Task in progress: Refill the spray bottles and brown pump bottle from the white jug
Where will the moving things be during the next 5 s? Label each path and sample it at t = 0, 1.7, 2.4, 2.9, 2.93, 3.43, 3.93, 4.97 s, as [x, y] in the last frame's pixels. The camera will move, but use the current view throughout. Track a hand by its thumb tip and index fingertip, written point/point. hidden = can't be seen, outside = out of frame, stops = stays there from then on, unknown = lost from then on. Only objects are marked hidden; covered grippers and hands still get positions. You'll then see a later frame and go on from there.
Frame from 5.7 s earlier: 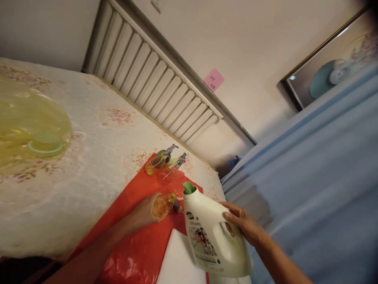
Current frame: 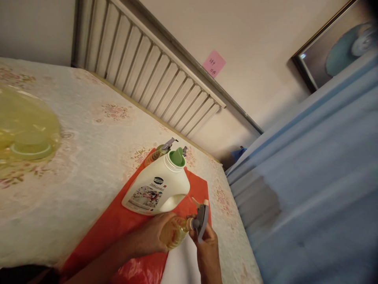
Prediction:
left hand: [168, 251]/[178, 216] [171, 247]/[179, 225] [170, 248]/[179, 220] [174, 246]/[180, 222] [174, 245]/[180, 223] [171, 245]/[178, 223] [175, 244]/[179, 226] [172, 246]/[178, 226]

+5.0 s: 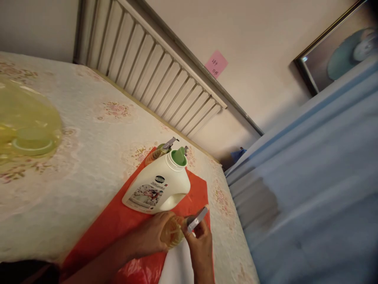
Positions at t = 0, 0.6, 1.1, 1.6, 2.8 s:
right hand: [183, 225]/[185, 220] [182, 224]/[186, 219] [183, 224]/[185, 219] [183, 227]/[186, 219] [175, 235]/[181, 222]

